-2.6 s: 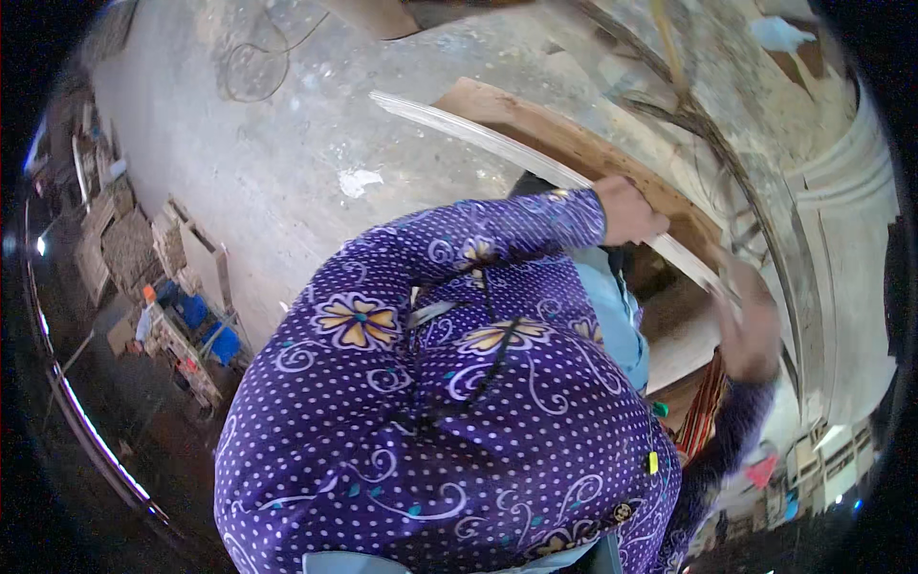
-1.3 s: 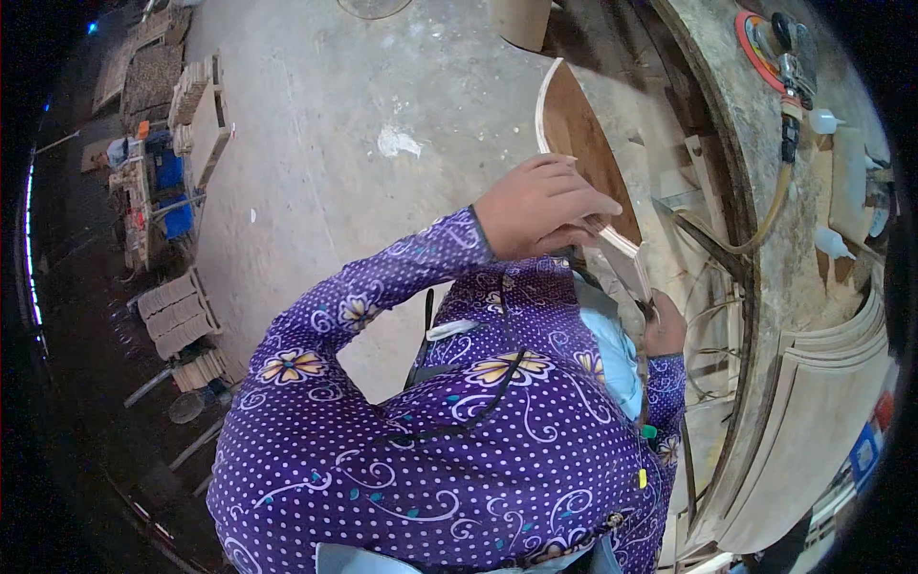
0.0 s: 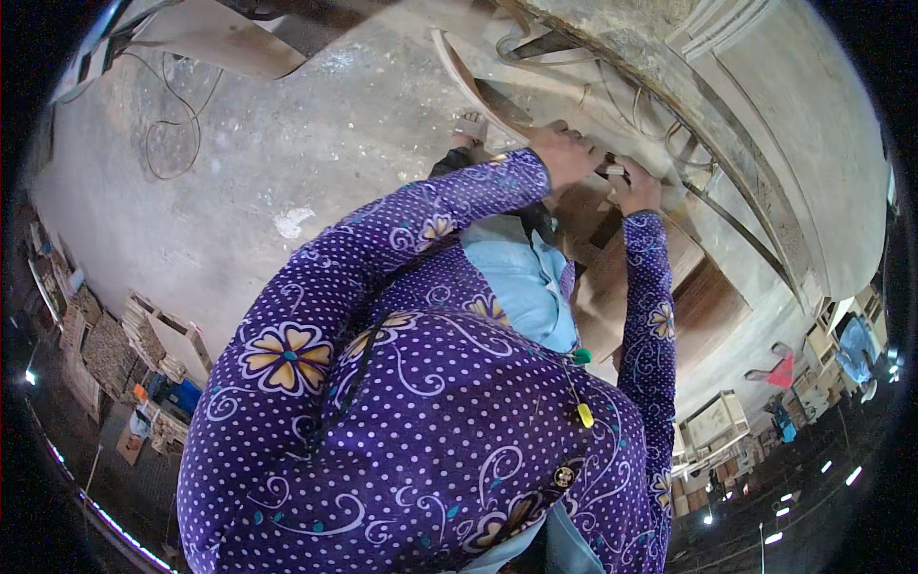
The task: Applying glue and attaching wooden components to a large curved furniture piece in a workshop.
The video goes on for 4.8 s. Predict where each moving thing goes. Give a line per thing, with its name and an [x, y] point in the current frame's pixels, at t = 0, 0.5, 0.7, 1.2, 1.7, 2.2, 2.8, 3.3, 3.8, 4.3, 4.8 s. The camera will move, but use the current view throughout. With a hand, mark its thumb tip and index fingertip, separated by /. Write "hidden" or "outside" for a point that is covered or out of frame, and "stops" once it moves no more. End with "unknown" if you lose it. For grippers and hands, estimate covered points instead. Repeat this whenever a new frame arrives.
curved plywood panel: [519, 122] [536, 147] [550, 144] [557, 136] [558, 138] [559, 147] [560, 157] [544, 151] [517, 141] [506, 141] [533, 129]
pneumatic orbital sander with red pad: hidden hidden hidden hidden hidden hidden hidden hidden outside hidden [543, 167]
left hand: [578, 170]/[592, 153] [464, 129]/[472, 86] [467, 112]/[459, 79] [480, 80]/[464, 63] [486, 68]/[472, 54] [494, 81]/[471, 62] [493, 84]/[488, 74] outside unknown
right hand: [613, 175]/[617, 156] [630, 195]/[624, 175] [628, 190]/[627, 169] [614, 176]/[634, 156] [606, 185]/[632, 167] [626, 195]/[632, 180] [642, 197]/[639, 184] [621, 205]/[624, 189] [593, 199]/[596, 184] [579, 198]/[577, 181] [617, 188]/[578, 173]

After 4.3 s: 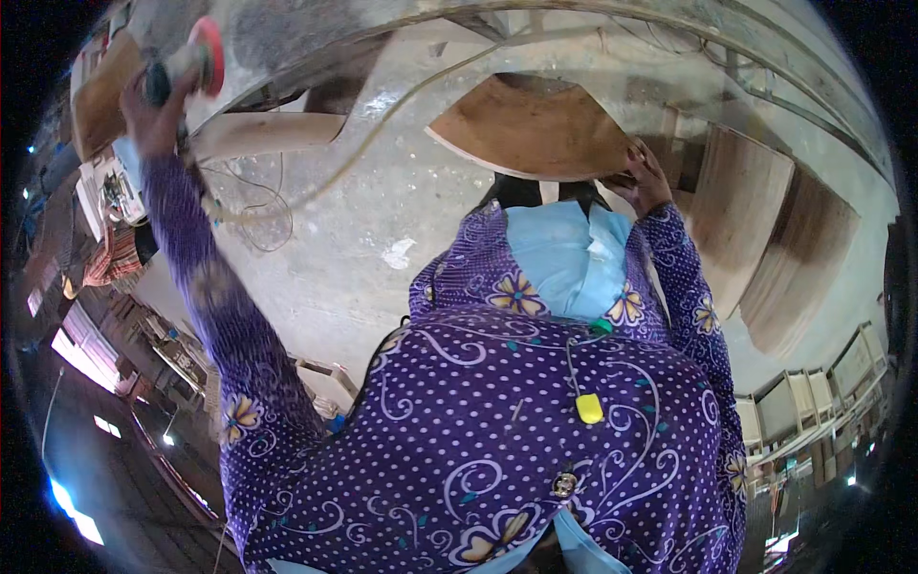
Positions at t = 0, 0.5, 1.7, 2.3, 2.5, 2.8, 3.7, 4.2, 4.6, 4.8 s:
curved plywood panel: [531, 132] [543, 112] [532, 135] [525, 142] [538, 137] [559, 124] [540, 119] [531, 110] [536, 100] [537, 92]
pneumatic orbital sander with red pad: [186, 66] [550, 151] [443, 140] [385, 121] [372, 130] [235, 84] [204, 36] stops
left hand: [197, 75]/[154, 63] [554, 158]/[541, 99] [455, 149]/[478, 106] [383, 132]/[389, 87] [374, 157]/[350, 84] [252, 100]/[189, 66] [485, 172]/[511, 136] [500, 163]/[521, 133] [499, 155]/[517, 123] [482, 84]/[490, 56]
right hand: [623, 161]/[619, 143] [650, 136]/[610, 136] [596, 153]/[596, 138] [616, 166]/[611, 142] [624, 166]/[617, 144] [644, 145]/[630, 136] [642, 126]/[635, 117] [630, 104]/[632, 98] [582, 126]/[581, 87] [582, 116]/[586, 99]

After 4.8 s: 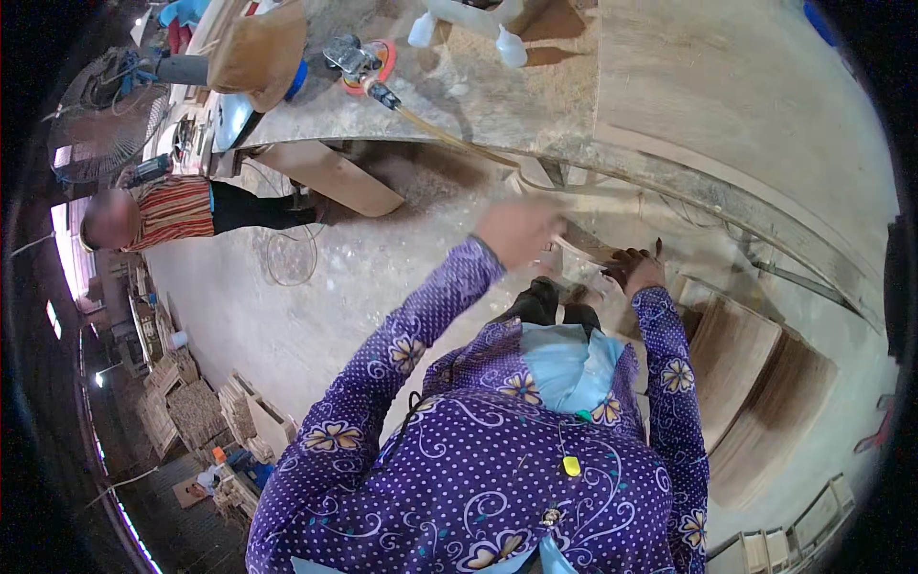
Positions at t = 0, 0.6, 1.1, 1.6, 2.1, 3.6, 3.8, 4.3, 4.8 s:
curved plywood panel: [581, 241] [576, 249] [572, 247] [579, 253] [578, 255] [558, 247] stops
left hand: [549, 223]/[562, 203] [479, 4]/outside outside [564, 257]/[565, 251] [554, 260]/[563, 255] [555, 286]/[549, 242] [562, 293]/[563, 250] [547, 290]/[556, 246] [537, 278]/[539, 237]
right hand: [610, 271]/[617, 257] [606, 287]/[612, 267] [612, 289]/[616, 264] [612, 288]/[618, 261] [613, 284]/[614, 260] [608, 286]/[607, 261] [608, 284]/[606, 261] [607, 286]/[607, 260] [630, 268]/[638, 250]

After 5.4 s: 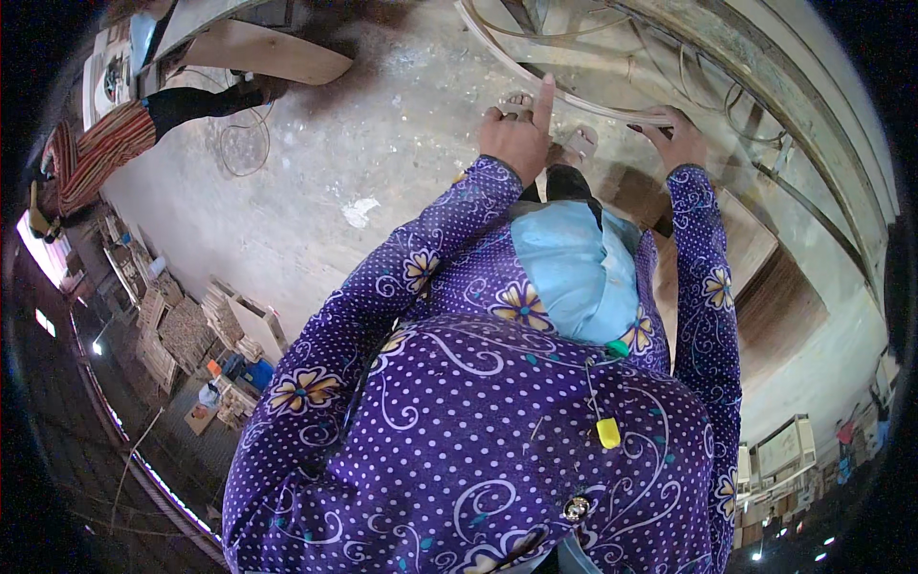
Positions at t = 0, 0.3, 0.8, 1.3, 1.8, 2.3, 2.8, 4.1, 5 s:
curved plywood panel: [556, 92] [561, 94] [568, 98] [577, 103] [582, 103] [584, 104] [592, 108] [557, 81] [576, 88]
left hand: [554, 143]/[546, 80] [548, 139]/[552, 83] [549, 137]/[560, 83] [508, 108]/[532, 59] [513, 104]/[527, 52] [520, 113]/[541, 66] [485, 68]/[487, 28] outside [525, 64]/[523, 56]
right hand: [642, 124]/[653, 109] [644, 129]/[655, 113] [652, 132]/[662, 117] [663, 143]/[672, 126] [668, 146]/[677, 128] [670, 147]/[678, 128] [668, 154]/[682, 130] [621, 136]/[630, 124] [647, 150]/[649, 124]

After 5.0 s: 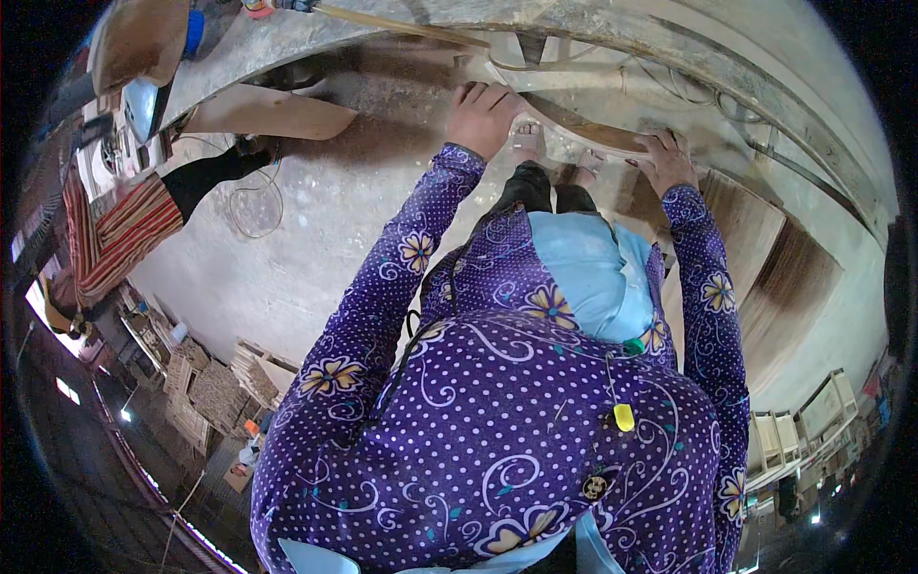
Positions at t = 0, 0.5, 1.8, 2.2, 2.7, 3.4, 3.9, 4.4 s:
left hand: [519, 110]/[516, 102] [519, 146]/[533, 118] [525, 157]/[547, 119] [510, 141]/[515, 95] [504, 149]/[509, 95] [534, 169]/[562, 131] [536, 183]/[557, 147] outside

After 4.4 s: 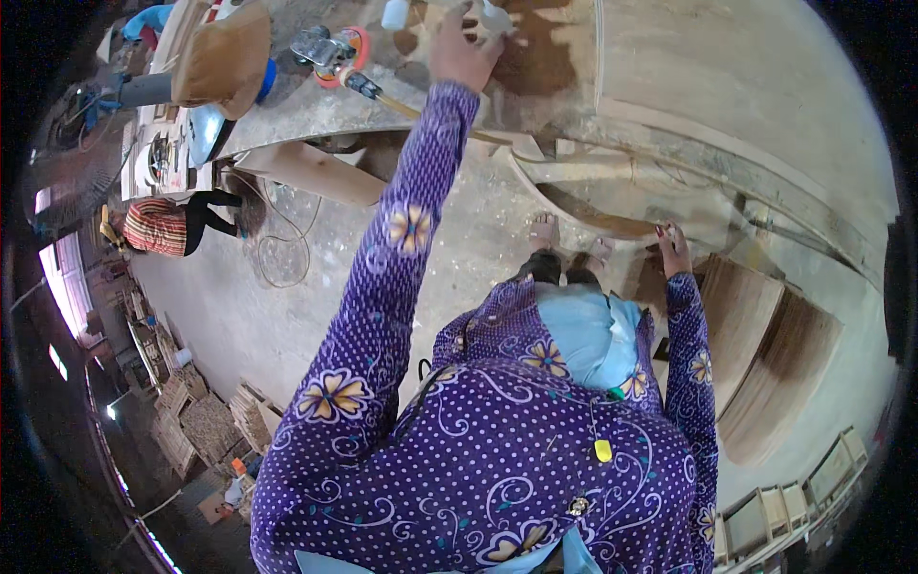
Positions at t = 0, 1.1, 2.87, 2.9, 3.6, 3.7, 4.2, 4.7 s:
small plastic glue bottle: [493, 19] [546, 231] [511, 218] [510, 217] [506, 211] [507, 211] [500, 200] [490, 186]
left hand: [487, 28]/[465, 4] [556, 245]/[533, 221] [524, 224]/[499, 209] [522, 223]/[498, 208] [515, 216]/[490, 203] [517, 218]/[492, 205] [509, 206]/[484, 194] [498, 194]/[472, 178]

